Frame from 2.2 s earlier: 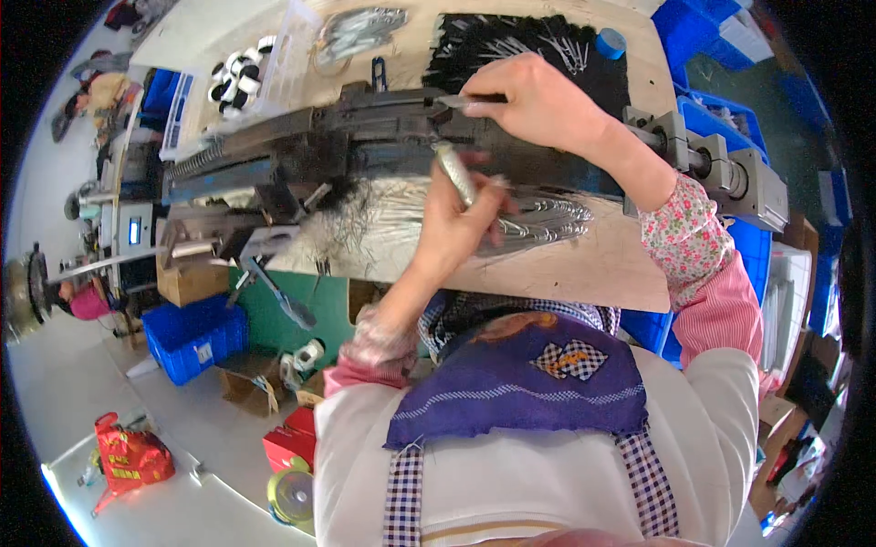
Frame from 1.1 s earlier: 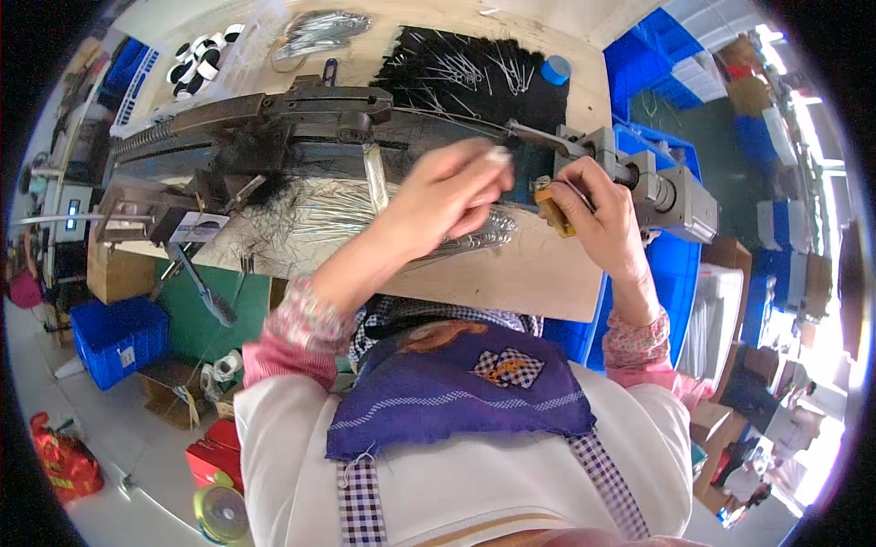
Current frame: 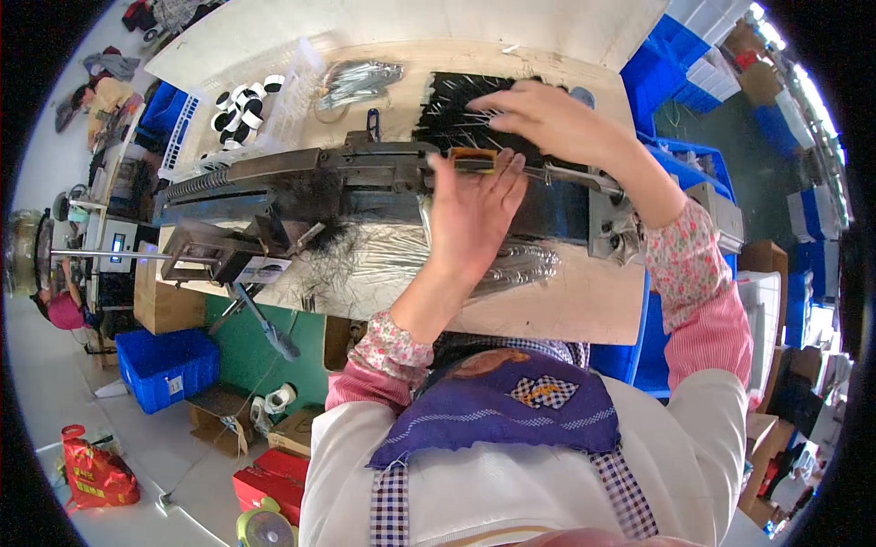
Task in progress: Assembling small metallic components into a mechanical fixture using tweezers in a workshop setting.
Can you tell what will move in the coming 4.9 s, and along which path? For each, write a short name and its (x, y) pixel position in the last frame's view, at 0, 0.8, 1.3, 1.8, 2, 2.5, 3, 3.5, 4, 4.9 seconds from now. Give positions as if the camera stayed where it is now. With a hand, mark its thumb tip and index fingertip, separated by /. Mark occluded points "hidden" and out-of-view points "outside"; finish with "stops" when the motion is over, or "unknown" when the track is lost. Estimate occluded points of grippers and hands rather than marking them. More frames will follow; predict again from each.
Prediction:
flat gray metal plate: (495, 109) (467, 152) (477, 133) (504, 212) (511, 237) (523, 286) (675, 223) (544, 170) (506, 185) (458, 149)
small yellow tray: (474, 161) (465, 163) (468, 162) (456, 157) (472, 176) (507, 195) stops
silver clamp lever: (426, 219) (426, 219) (426, 219) (426, 219) (426, 219) (426, 219) (426, 219) (445, 224) (359, 225) (359, 225)
blue-gray cutter handle: (272, 332) (272, 332) (272, 332) (272, 332) (272, 332) (272, 332) (250, 295) (273, 332) stops
U-shaped brush wire: (534, 171) (534, 171) (534, 171) (534, 171) (534, 171) (534, 171) (534, 171) (508, 163) hidden hidden
U-shaped brush wire: hidden hidden hidden hidden hidden hidden (599, 242) (448, 247) (445, 214) (438, 153)
left hand: (428, 153)/(500, 151) (412, 161)/(475, 152) (407, 165)/(472, 155) (409, 150)/(452, 167) (438, 166)/(466, 167) (373, 299)/(325, 270) (300, 311)/(260, 297) (450, 259)/(464, 276) (329, 277)/(357, 272) (396, 222)/(428, 230)
right hand: (500, 130)/(482, 107) (504, 152)/(482, 146) (504, 141)/(489, 127) (489, 171)/(484, 154) (520, 218)/(510, 202) (539, 287)/(530, 273) (648, 218)/(648, 205) (549, 173)/(550, 161) (536, 184)/(530, 175) (450, 161)/(451, 142)

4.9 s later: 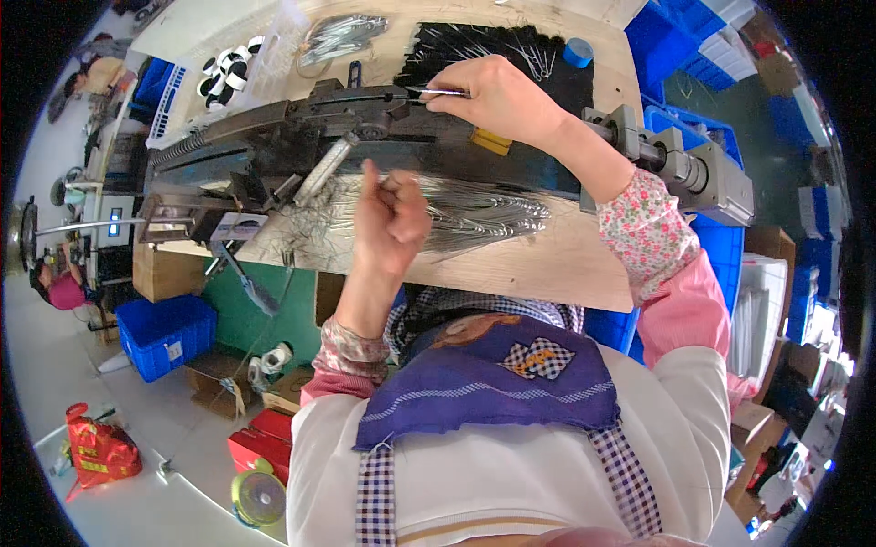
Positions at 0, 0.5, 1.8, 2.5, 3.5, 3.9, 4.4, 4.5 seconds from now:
flat gray metal plate: (441, 92) (445, 136) (485, 90) (481, 64) (449, 70) (480, 155) (502, 232) (503, 229)
small yellow tray: (491, 139) hidden (456, 101) (452, 103) (445, 103) (441, 98) (470, 151) (470, 151)
silver clamp lever: (324, 168) (408, 168) stops
U-shaped brush wire: (419, 96) hidden (488, 113) stops
left hand: (375, 167)/(406, 174) (404, 182)/(401, 190) (462, 109)/(481, 128) (393, 98)/(471, 91) (382, 111)/(450, 101) (383, 104)/(445, 102) (463, 180)/(472, 164) (445, 214)/(460, 181)
right hand: (431, 103)/(433, 85) (462, 126)/(445, 112) (483, 103)/(476, 98) (505, 89)/(489, 59) (473, 84)/(471, 67) (479, 122)/(484, 107) (521, 232)/(512, 220) (518, 228)/(513, 218)

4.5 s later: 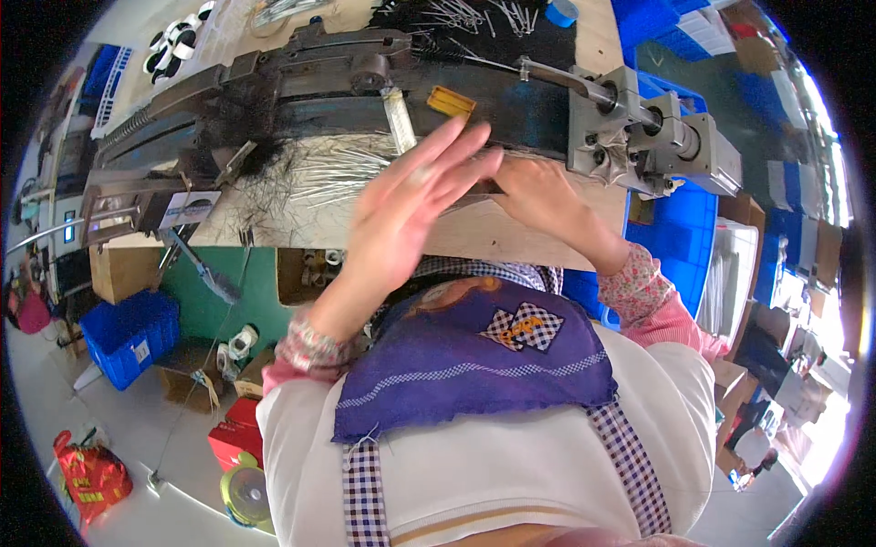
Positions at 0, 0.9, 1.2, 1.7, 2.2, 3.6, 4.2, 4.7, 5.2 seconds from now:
flat gray metal plate: (482, 187) (543, 117) (524, 59) (497, 62) (478, 60) hidden (573, 163) (454, 45) (452, 19)
small yellow tray: (452, 103) (452, 103) (452, 103) (452, 103) hidden (453, 106) (548, 174) (454, 60) (444, 57)
silver clamp lever: (400, 122) (400, 122) (403, 120) (379, 129) stops
U-shaped brush wire: hidden (452, 152) (425, 129) (438, 91) (451, 56) (429, 46) stops
left hand: (427, 174)/(438, 137) (478, 224)/(485, 205) (437, 152)/(447, 169) (274, 215)/(299, 235) (456, 81)/(447, 79) (229, 175)/(263, 176) (511, 77)/(516, 107) (441, 60)/(460, 79) (410, 46)/(479, 53)
right hand: (499, 186)/(492, 175) (487, 117)/(476, 98) (521, 68)/(523, 58) (512, 70)/(514, 67) (485, 71)/(490, 54) (470, 117)/(469, 99) (552, 163)/(566, 154) (464, 55)/(441, 48) (454, 43)/(434, 38)

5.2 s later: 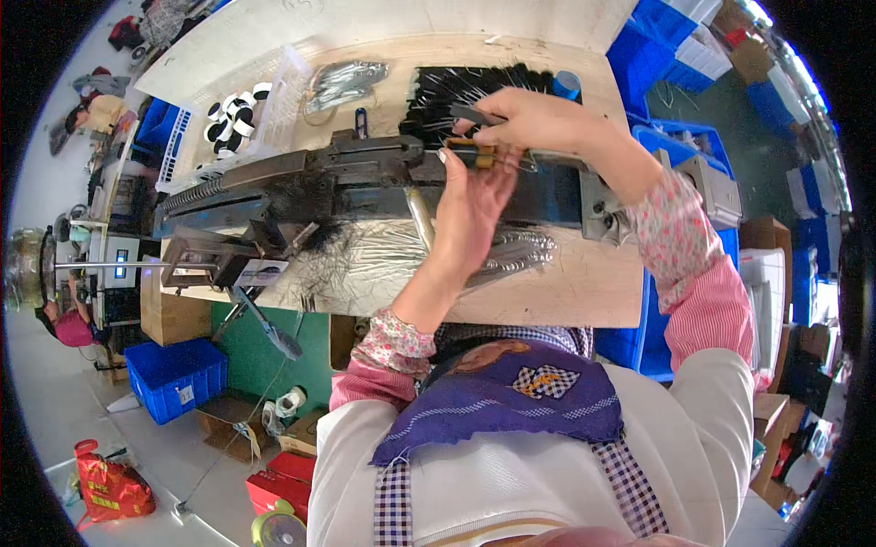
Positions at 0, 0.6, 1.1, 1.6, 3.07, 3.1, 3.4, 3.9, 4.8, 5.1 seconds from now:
flat gray metal plate: (475, 116) (469, 147) (467, 141) hidden hidden hidden (589, 239) (505, 152) (505, 147) (442, 133)
small yellow tray: (472, 153) (463, 156) (460, 151) (450, 148) (487, 182) stops
silver clamp lever: (420, 217) (420, 217) (420, 217) (420, 217) (420, 217) (420, 217) (420, 217) (444, 193) (340, 211) (340, 211)
blue-gray cutter handle: (274, 334) (274, 334) (274, 334) (274, 334) (250, 333) (250, 327) (265, 341) stops
U-shaped brush wire: (457, 159) (457, 159) (457, 159) (457, 159) (457, 159) (457, 159) (457, 159) (486, 146) hidden hidden
U-shaped brush wire: hidden hidden hidden hidden (525, 246) (531, 241) (513, 279) (438, 197) (475, 153) (426, 141)
left hand: (444, 147)/(500, 145) (400, 166)/(469, 150) (399, 154)/(469, 147) (398, 158)/(442, 171) (263, 337)/(226, 337) (274, 328)/(235, 327) (535, 292)/(524, 234) (471, 217)/(488, 233) (464, 160)/(464, 160) (397, 213)/(436, 225)
right hand: (478, 139)/(463, 134) (494, 148)/(485, 141) (497, 144)/(484, 137) (493, 164)/(477, 126) (560, 252)/(557, 238) (569, 240)/(568, 227) (556, 226)/(551, 213) (526, 156)/(530, 152) (500, 158)/(496, 145) (437, 150)/(434, 133)

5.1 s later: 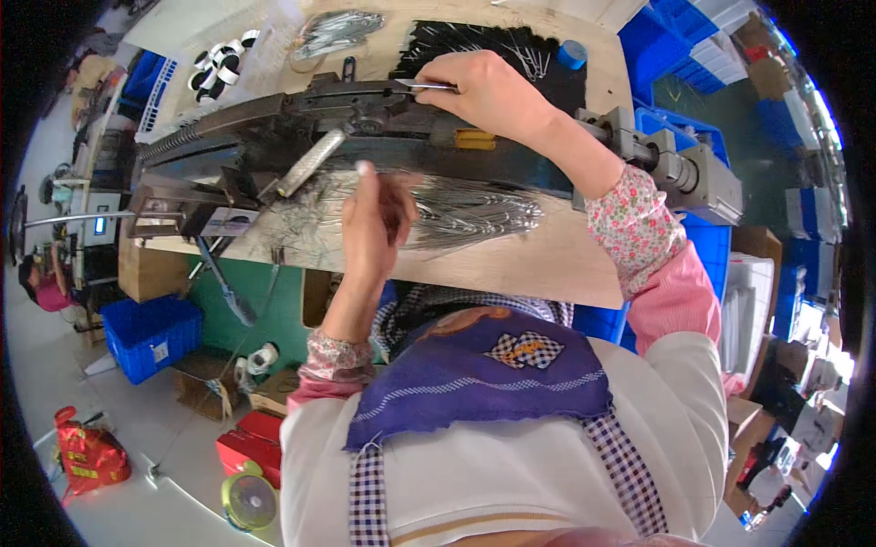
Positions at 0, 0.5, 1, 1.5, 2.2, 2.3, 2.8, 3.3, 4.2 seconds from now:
flat gray metal plate: (427, 85) (421, 97) (487, 122) (546, 211) (483, 87) (478, 66) (466, 85) (444, 95) hidden
small yellow tray: (475, 139) (475, 139) (483, 133) (537, 231) (463, 101) (463, 100) (442, 102) (442, 103) (434, 101)
silver clamp lever: (311, 163) (399, 165) stops
U-shaped brush wire: (405, 88) (394, 100) (425, 103) stops
left hand: (372, 166)/(413, 181) (427, 161)/(421, 157) (268, 195)/(283, 194) (512, 133)/(514, 161) (460, 109)/(478, 124) (454, 111)/(473, 123) (385, 101)/(462, 94) (386, 110)/(456, 98) (377, 98)/(438, 100)
right hand: (420, 101)/(419, 84) (424, 101)/(424, 89) (484, 122)/(498, 115) (536, 226)/(545, 212) (484, 99)/(473, 90) (479, 90)/(466, 82) (503, 102)/(472, 76) (480, 97)/(472, 90) (478, 123)/(471, 104)

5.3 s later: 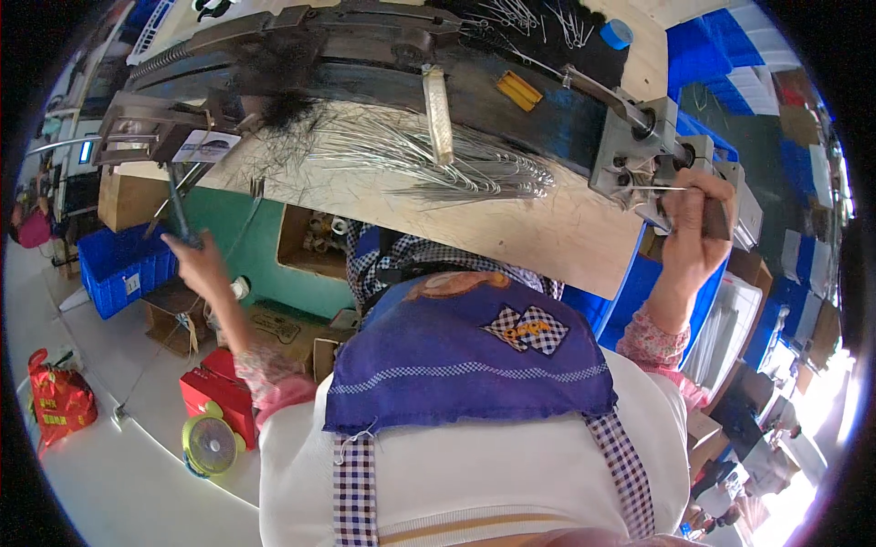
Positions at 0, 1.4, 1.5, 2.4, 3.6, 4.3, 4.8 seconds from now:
flat gray metal plate: (713, 216) (592, 67) (582, 58) (461, 45) (658, 117) (530, 13) (469, 61)
small yellow tray: (519, 90) (519, 90) hidden hidden (621, 132) (500, 48) (465, 36)
silver clamp lever: (438, 115) (438, 115) (438, 115) (417, 94) (409, 104) (409, 104) hidden
blue-gray cutter handle: (183, 227) (206, 225) stops
U-shaped brush wire: (531, 60) (505, 11) hidden hidden hidden hidden hidden
U-shaped brush wire: (646, 187) (568, 122) (549, 86) (437, 43) (536, 65) (536, 65) hidden
left hand: (205, 231)/(166, 236) (540, 136)/(531, 143) (537, 96)/(534, 104) (466, 106)/(463, 97) (555, 82)/(554, 106) (476, 47)/(502, 71) (412, 35)/(494, 41)
right hand: (674, 182)/(680, 176) (520, 28)/(530, 20) (555, 67)/(562, 51) (464, 48)/(468, 38) (630, 109)/(635, 111) (513, 37)/(502, 32) (511, 80)/(485, 21)

